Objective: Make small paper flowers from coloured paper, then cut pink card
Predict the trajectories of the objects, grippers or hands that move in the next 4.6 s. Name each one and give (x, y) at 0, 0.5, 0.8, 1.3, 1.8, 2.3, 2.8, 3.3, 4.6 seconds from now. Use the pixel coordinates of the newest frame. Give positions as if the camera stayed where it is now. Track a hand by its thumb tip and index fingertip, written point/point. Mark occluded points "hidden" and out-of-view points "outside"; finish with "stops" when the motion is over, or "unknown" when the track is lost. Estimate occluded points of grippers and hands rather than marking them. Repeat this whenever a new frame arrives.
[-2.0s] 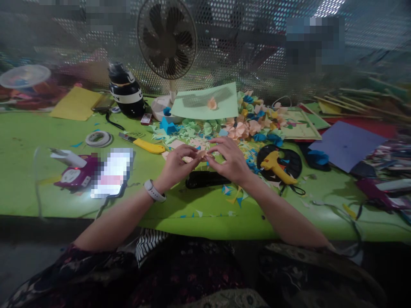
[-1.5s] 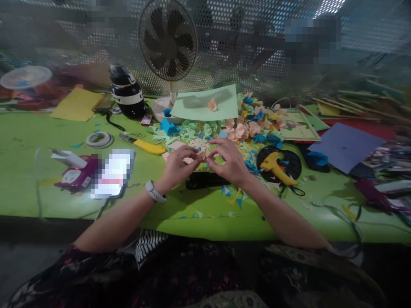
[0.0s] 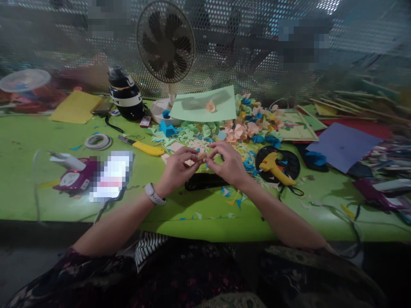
left hand: (202, 161)/(199, 164) (202, 161)/(198, 163) (203, 161)/(199, 164) (202, 161)/(199, 164) (202, 162)/(199, 164) (201, 160)/(197, 162) (199, 157)/(197, 156) (200, 158)/(200, 155) (199, 153)/(193, 154)
right hand: (208, 158)/(211, 161) (208, 158)/(211, 161) (208, 158)/(212, 161) (208, 158)/(213, 162) (208, 158)/(213, 162) (209, 156)/(214, 158) (208, 156)/(208, 154) (208, 157)/(204, 157) (210, 155)/(207, 150)

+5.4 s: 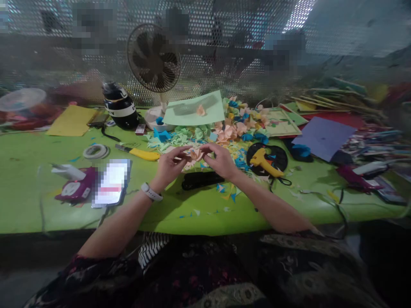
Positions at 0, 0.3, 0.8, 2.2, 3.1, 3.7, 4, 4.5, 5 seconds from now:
left hand: (189, 159)/(191, 148) (190, 157)/(190, 151) (191, 156)/(189, 154) (192, 156)/(190, 151) (193, 160)/(194, 157) (192, 162)/(197, 159) (189, 162)/(195, 158) (194, 171)/(196, 171) (190, 163)/(190, 162)
right hand: (202, 155)/(198, 153) (200, 155)/(197, 150) (201, 156)/(198, 153) (216, 109)/(218, 100) unknown

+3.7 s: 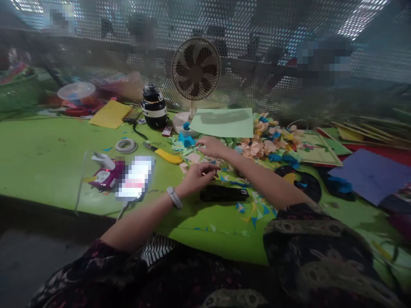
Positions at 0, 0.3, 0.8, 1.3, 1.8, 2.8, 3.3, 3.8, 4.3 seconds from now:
black stapler: (223, 194) (223, 194) (223, 194) (223, 194) (223, 194) (211, 184) (210, 189) (210, 189) (208, 193)
black-handled scissors: (242, 168) (242, 168) (242, 168) (242, 168) (236, 169) (226, 160) hidden hidden hidden
heap of coloured paper scraps: (239, 181) (239, 181) (239, 181) (239, 181) (239, 181) (237, 180) (237, 173) (234, 164) (221, 162)
left hand: (215, 173)/(220, 171) (212, 172)/(218, 170) (214, 182)/(216, 182) (211, 174)/(211, 172) (207, 168)/(207, 162) (221, 162)/(223, 157) (234, 169)/(237, 159) (225, 158)/(228, 145) (226, 176)/(216, 170)
right hand: (199, 149)/(195, 147) (192, 152)/(186, 145) (225, 146)/(220, 145) (236, 147)/(230, 146) (236, 173)/(234, 168) (232, 174)/(228, 160) (243, 164)/(253, 160) (245, 161)/(244, 155) (225, 155)/(230, 151)

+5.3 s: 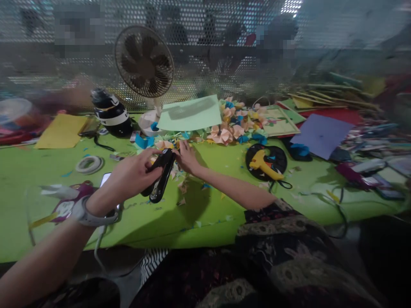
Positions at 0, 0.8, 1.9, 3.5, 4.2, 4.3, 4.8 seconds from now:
black stapler: (161, 175) (176, 188) (180, 173) stops
yellow glue gun: (263, 164) (263, 163) (281, 155) (270, 161) stops
round black plate: (267, 161) (267, 161) (281, 149) (270, 156) stops
folded blue paper piece: (144, 141) (144, 141) (144, 141) (144, 141) (144, 141) (144, 141) (137, 136)
heap of coloured paper scraps: (169, 156) (171, 158) (171, 158) (171, 158) (160, 159) stops
left hand: (162, 168)/(161, 155) (193, 177)/(186, 168) (286, 198)/(284, 178) (187, 141)/(188, 139) (158, 164)/(162, 146) (159, 164)/(160, 147) (139, 139)/(130, 136)
right hand: (171, 149)/(178, 140) (257, 174)/(253, 175) (278, 164)/(278, 165) (192, 150)/(185, 148) (165, 144)/(165, 139) (169, 143)/(166, 140) (187, 146)/(181, 146)

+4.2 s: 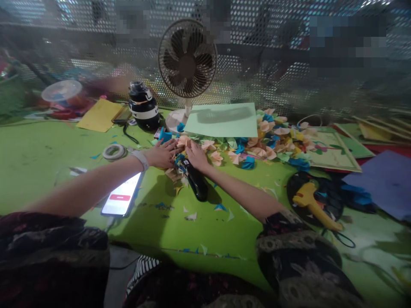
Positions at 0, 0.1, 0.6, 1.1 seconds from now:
left hand: (176, 166)/(183, 148) (177, 167)/(181, 149) (163, 138)/(155, 132) (161, 132)/(154, 137)
right hand: (187, 147)/(188, 141) (191, 147)/(188, 143) (210, 155)/(203, 153) (193, 182)/(191, 170)

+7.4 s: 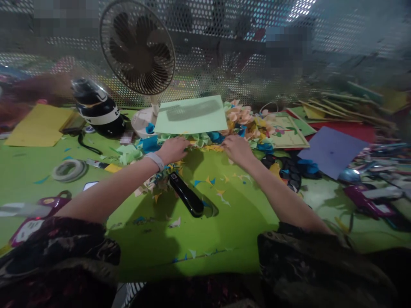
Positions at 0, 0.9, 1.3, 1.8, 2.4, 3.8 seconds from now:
light green paper sheet: (191, 115) (194, 103) (193, 107) stops
left hand: (185, 152)/(189, 147) (183, 129)/(184, 112) (178, 131)/(179, 123) unknown
right hand: (224, 146)/(221, 146) (218, 139)/(220, 130) (236, 115)/(237, 109) (196, 138)/(191, 132) (195, 135)/(198, 137) (198, 133)/(203, 135)

